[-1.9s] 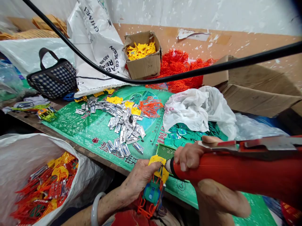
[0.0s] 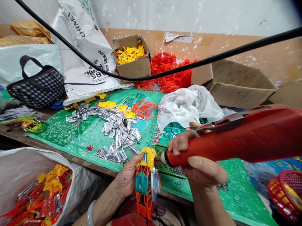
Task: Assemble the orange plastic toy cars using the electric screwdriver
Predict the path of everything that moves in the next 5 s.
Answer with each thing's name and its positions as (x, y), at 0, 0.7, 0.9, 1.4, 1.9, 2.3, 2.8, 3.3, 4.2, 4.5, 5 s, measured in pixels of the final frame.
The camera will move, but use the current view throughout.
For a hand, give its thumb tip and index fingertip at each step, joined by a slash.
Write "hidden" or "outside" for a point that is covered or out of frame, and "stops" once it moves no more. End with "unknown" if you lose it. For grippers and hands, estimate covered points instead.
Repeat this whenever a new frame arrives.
red electric screwdriver: (234, 141) (233, 144) (234, 146) (233, 146) (236, 145) (233, 147) (223, 146) (219, 147) (225, 145) (241, 156) (213, 149)
orange toy car with yellow hood: (147, 182) (147, 182) (147, 181) (147, 181) (148, 180) (150, 184) (150, 186) (150, 186) (149, 190) (147, 189) (142, 188)
left hand: (146, 153)/(153, 155) (148, 153)/(158, 155) (147, 153)/(157, 154) (147, 153)/(156, 154) (147, 155)/(152, 158) (155, 164)/(156, 168) (156, 166)/(157, 169) (156, 166)/(157, 170) (155, 169)/(152, 179) (151, 168)/(152, 172) (146, 170)/(149, 169)
right hand: (192, 162)/(198, 130) (192, 159)/(198, 128) (191, 160)/(198, 127) (190, 161)/(198, 129) (194, 157)/(202, 127) (193, 162)/(199, 139) (179, 161)/(186, 143) (176, 160)/(182, 147) (170, 163)/(178, 133) (187, 163)/(196, 144) (173, 163)/(180, 148)

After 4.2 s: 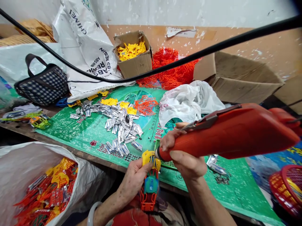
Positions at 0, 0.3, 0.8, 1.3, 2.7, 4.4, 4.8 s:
red electric screwdriver: (224, 135) (239, 144) (213, 141) (208, 142) (204, 141) (216, 155) (222, 161)
orange toy car with yellow hood: (151, 181) (148, 181) (144, 180) (144, 181) (145, 181) (144, 184) (145, 184)
left hand: (156, 162)/(153, 172) (152, 162)/(153, 165) (147, 163)/(150, 163) (147, 164)/(151, 166) (149, 164)/(151, 167) (148, 164)/(148, 170) (149, 164)/(148, 170)
right hand: (170, 154)/(178, 126) (186, 152)/(196, 135) (174, 155)/(181, 141) (170, 156)/(179, 136) (164, 154)/(171, 151) (164, 170)/(173, 142) (165, 170)/(172, 142)

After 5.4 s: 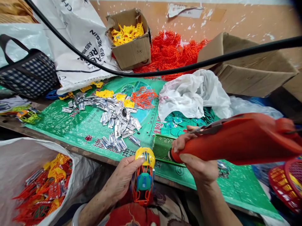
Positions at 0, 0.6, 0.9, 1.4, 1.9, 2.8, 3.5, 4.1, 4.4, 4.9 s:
red electric screwdriver: (229, 141) (224, 142) (222, 145) (229, 145) (224, 148) (224, 147) (223, 145) (223, 149) stops
orange toy car with yellow hood: (143, 177) (144, 176) (143, 176) (146, 178) stops
left hand: (149, 158)/(150, 166) (147, 157)/(151, 161) (142, 153)/(150, 157) (143, 156)/(149, 159) (145, 158)/(150, 162) (147, 158)/(152, 161) (150, 162)/(151, 161) (151, 161)/(151, 162) (151, 162)/(151, 164) (150, 160)/(149, 163)
right hand: (182, 155)/(189, 128) (175, 152)/(185, 130) (173, 151)/(185, 133) (193, 158)/(207, 119) (172, 169)/(182, 133) (167, 170)/(178, 137) (163, 166)/(176, 131) (174, 170)/(182, 132) (171, 169)/(180, 137) (173, 170)/(181, 130)

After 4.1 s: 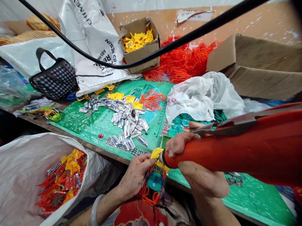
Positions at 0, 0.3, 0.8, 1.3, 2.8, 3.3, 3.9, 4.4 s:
red electric screwdriver: (234, 148) (233, 146) (234, 146) (234, 145) (238, 151) (243, 149) (254, 141) (259, 141)
orange toy car with yellow hood: (155, 178) (155, 178) (155, 178) (155, 179) (156, 179) (158, 179) (161, 176) (161, 178)
left hand: (159, 160)/(160, 161) (160, 161)/(159, 163) (158, 159)/(158, 162) (157, 159)/(158, 162) (158, 160)/(159, 162) (159, 160)/(160, 161) (166, 161)/(165, 159) (166, 162)/(165, 163)
right hand: (184, 165)/(192, 131) (181, 164)/(190, 136) (183, 164)/(191, 129) (183, 162)/(192, 135) (190, 171)/(195, 132) (191, 169)/(193, 139) (181, 153)/(194, 145) (179, 154)/(195, 149)

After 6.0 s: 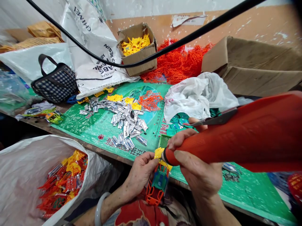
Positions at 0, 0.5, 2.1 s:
red electric screwdriver: (231, 137) (233, 139) (113, 151)
orange toy car with yellow hood: (159, 178) (159, 178) (103, 170)
left hand: (163, 158)/(162, 161) (162, 158)/(164, 163) (108, 166)/(114, 153)
right hand: (173, 151)/(187, 134) (172, 153)/(184, 138) (89, 151)/(102, 124)

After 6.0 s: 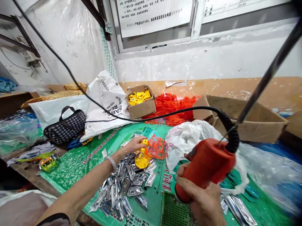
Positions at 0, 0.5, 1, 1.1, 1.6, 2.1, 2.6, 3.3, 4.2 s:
red electric screwdriver: (204, 168) (204, 170) (216, 191) (222, 192) (230, 194) (238, 162) (188, 112) (197, 139) (229, 170)
yellow plastic hood piece: (144, 143) (143, 144) (142, 159) (145, 156) hidden hidden hidden hidden hidden
bunch of orange plastic car frames: hidden hidden hidden hidden hidden (168, 118) (166, 113) (150, 111) hidden
left hand: (148, 144)/(148, 142) (146, 147)/(144, 145) (149, 156)/(149, 154) (152, 155)/(151, 151) (163, 141)/(162, 136) unknown
right hand: (176, 176)/(180, 175) (181, 178)/(186, 172) (190, 198)/(196, 187) (194, 198)/(200, 188) (205, 197)/(206, 188) (205, 171)/(201, 156) (175, 120)/(176, 113) (181, 146)/(180, 135) (216, 162)/(213, 165)

